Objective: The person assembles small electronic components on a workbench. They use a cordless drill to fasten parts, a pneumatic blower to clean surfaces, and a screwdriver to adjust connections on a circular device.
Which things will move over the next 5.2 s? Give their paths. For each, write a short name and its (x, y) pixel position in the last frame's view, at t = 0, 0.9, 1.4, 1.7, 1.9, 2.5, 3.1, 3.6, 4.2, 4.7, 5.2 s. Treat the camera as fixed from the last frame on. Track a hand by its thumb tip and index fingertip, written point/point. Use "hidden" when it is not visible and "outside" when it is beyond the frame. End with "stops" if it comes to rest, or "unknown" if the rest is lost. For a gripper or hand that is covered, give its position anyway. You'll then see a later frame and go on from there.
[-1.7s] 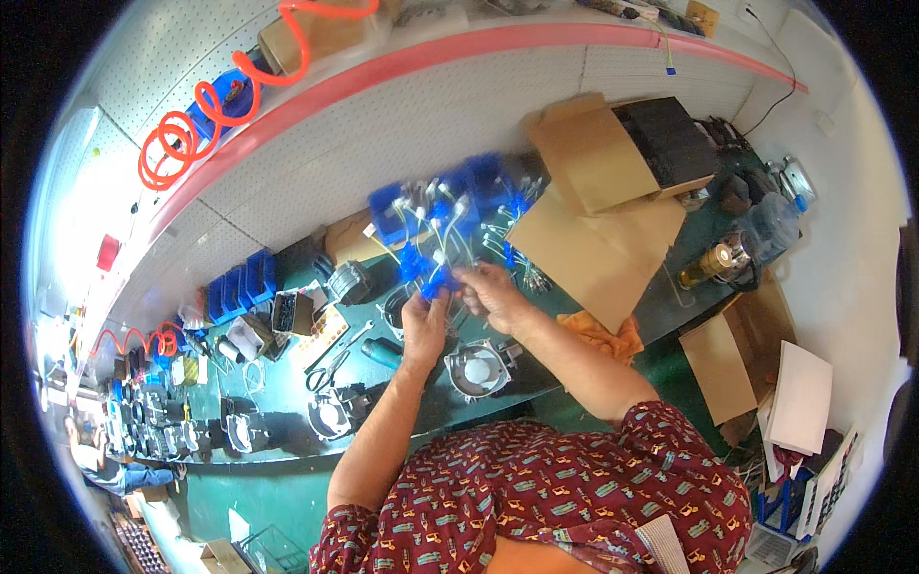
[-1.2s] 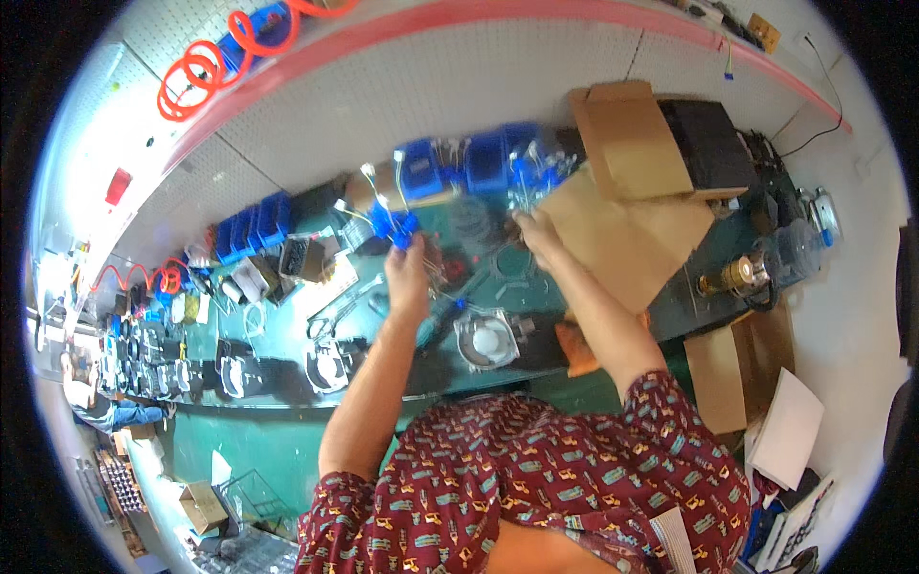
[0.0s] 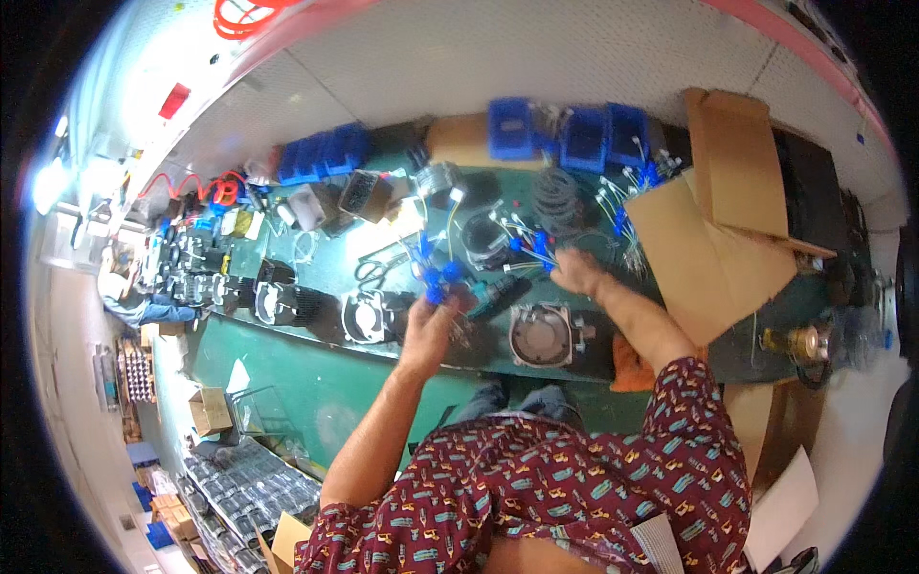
bunch of wires with blue grommets: (434, 276) (554, 298) (559, 304) (613, 315) (570, 329) (579, 339) (563, 333) (564, 338) (555, 341) (624, 351) (603, 322)
single wire with blue grommet: hidden hidden hidden (492, 258) (481, 261) (464, 340) (455, 344) (446, 348) (443, 351) (467, 327) (452, 333)
left hand: (454, 298)/(461, 289) (537, 331)/(536, 333) (531, 315)/(525, 316) (497, 286)/(508, 291) (491, 283)/(503, 287) (502, 345)/(507, 335) (512, 361)/(516, 345) (513, 362)/(515, 346) (511, 365)/(508, 356) (485, 329)/(482, 327) (500, 323)/(499, 318)
right hand: (557, 270)/(563, 261) (559, 305)/(543, 302) (542, 307)/(547, 306) (578, 316)/(582, 316) (548, 331)/(550, 327) (551, 348)/(557, 339) (540, 349)/(543, 338) (539, 355)/(542, 341) (527, 357)/(530, 347) (587, 349)/(598, 346) (581, 333)/(596, 329)

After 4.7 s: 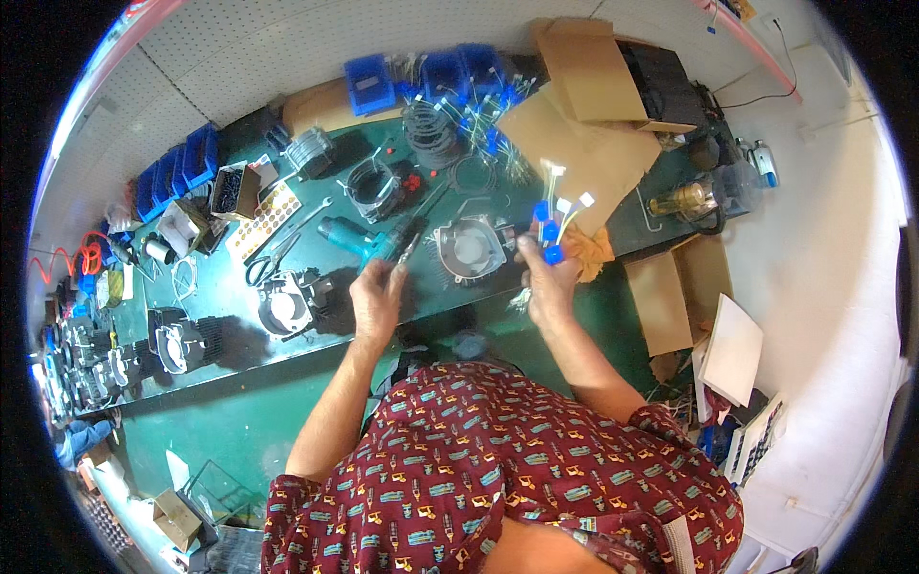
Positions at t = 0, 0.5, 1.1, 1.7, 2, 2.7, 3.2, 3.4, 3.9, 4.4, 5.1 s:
bunch of wires with blue grommets: (549, 232) (510, 225) (506, 223) (503, 222) (500, 222) (498, 218) (497, 217) (494, 218) (493, 217) (495, 217) (503, 211)
single wire with blue grommet: (386, 277) (369, 296) (376, 294) (381, 298) (378, 295) (372, 290) (368, 287) (394, 325) (388, 310) (402, 319) (399, 332)
left hand: (405, 271)/(400, 272) (413, 265)/(408, 263) (419, 271)/(416, 276) (424, 269)/(420, 274) (420, 271)/(416, 271) (422, 271)/(414, 268) (421, 271)/(416, 279) (423, 273)/(419, 281) (420, 270)/(417, 275) (427, 274)/(427, 283) (434, 270)/(430, 274)
right hand: (515, 243)/(521, 240) (494, 242)/(506, 234) (492, 240)/(505, 231) (491, 239)/(501, 227) (488, 236)/(499, 227) (487, 236)/(504, 231) (486, 236)/(502, 231) (484, 235)/(500, 230) (484, 234)/(498, 229) (485, 234)/(500, 228) (489, 229)/(503, 222)

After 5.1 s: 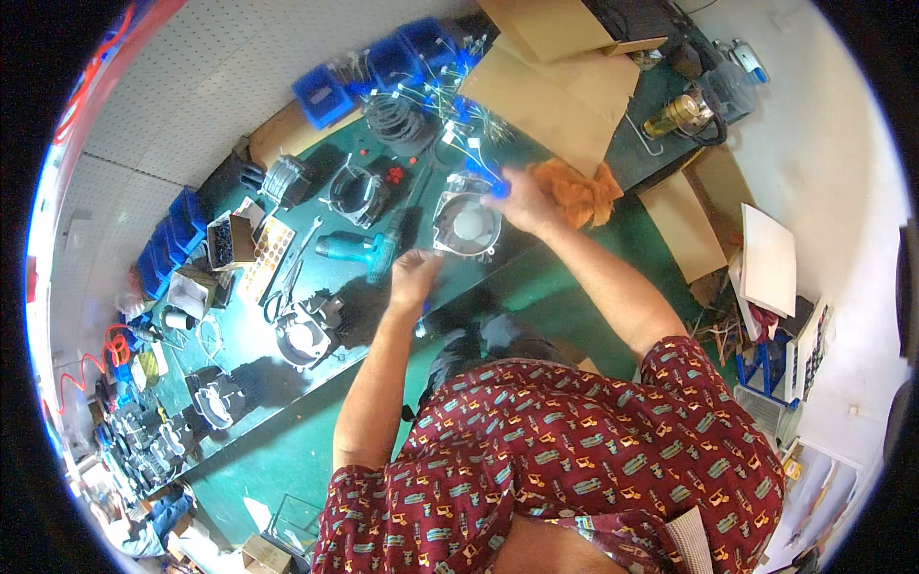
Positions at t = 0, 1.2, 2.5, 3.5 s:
bunch of wires with blue grommets: (490, 178) (479, 179) (484, 167) (328, 317)
single wire with blue grommet: (421, 327) (377, 265) (421, 308) (421, 308)
left hand: (438, 256)/(435, 261) (388, 285)/(398, 290) (499, 251)/(482, 239) (329, 361)/(336, 353)
right hand: (481, 201)/(493, 189) (476, 202)/(484, 186) (480, 187)/(466, 182) (322, 348)/(331, 340)

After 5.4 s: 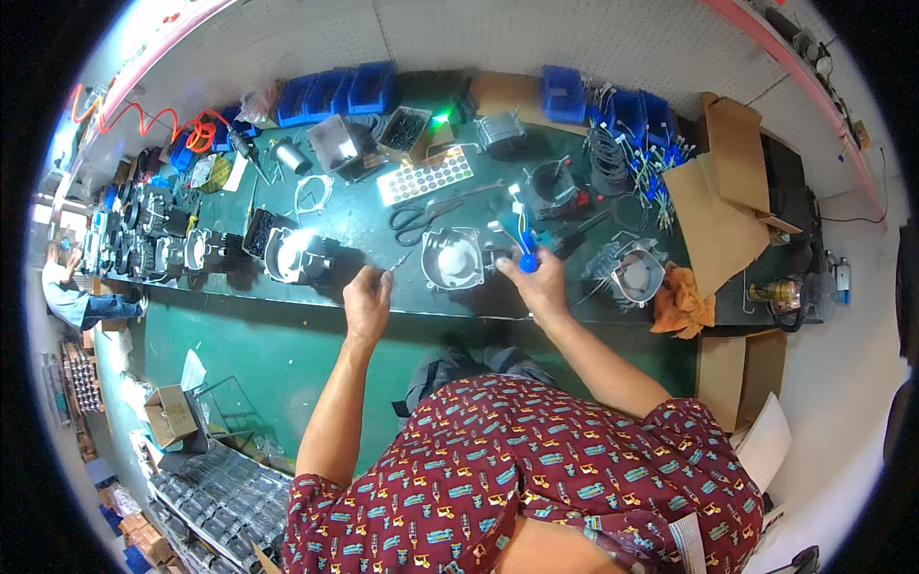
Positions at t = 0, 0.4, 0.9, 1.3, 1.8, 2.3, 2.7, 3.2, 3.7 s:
bunch of wires with blue grommets: (527, 251) (509, 244) (502, 229) (499, 233) (498, 234) (503, 233) (505, 230) stops
single wire with blue grommet: (379, 284) (390, 285) (382, 314) (383, 307) (392, 313) (395, 289) (407, 319) (415, 282) (392, 300)
round metal lamp housing: (454, 260) (462, 260) (462, 256) (459, 257) (461, 257) (465, 256) (468, 254) stops
left hand: (392, 274)/(388, 279) (403, 271)/(397, 278) (413, 277)/(409, 289) (414, 273)/(413, 283) (416, 270)/(420, 283) (428, 273)/(422, 278) (426, 271)/(423, 279) (433, 291)/(425, 271) (379, 306)/(378, 311)
right hand: (501, 260)/(517, 260) (489, 254)/(512, 246) (486, 240)/(501, 223) (482, 244)/(502, 231) (482, 243)/(496, 232) (487, 241)/(501, 229) (489, 240)/(508, 231) stops

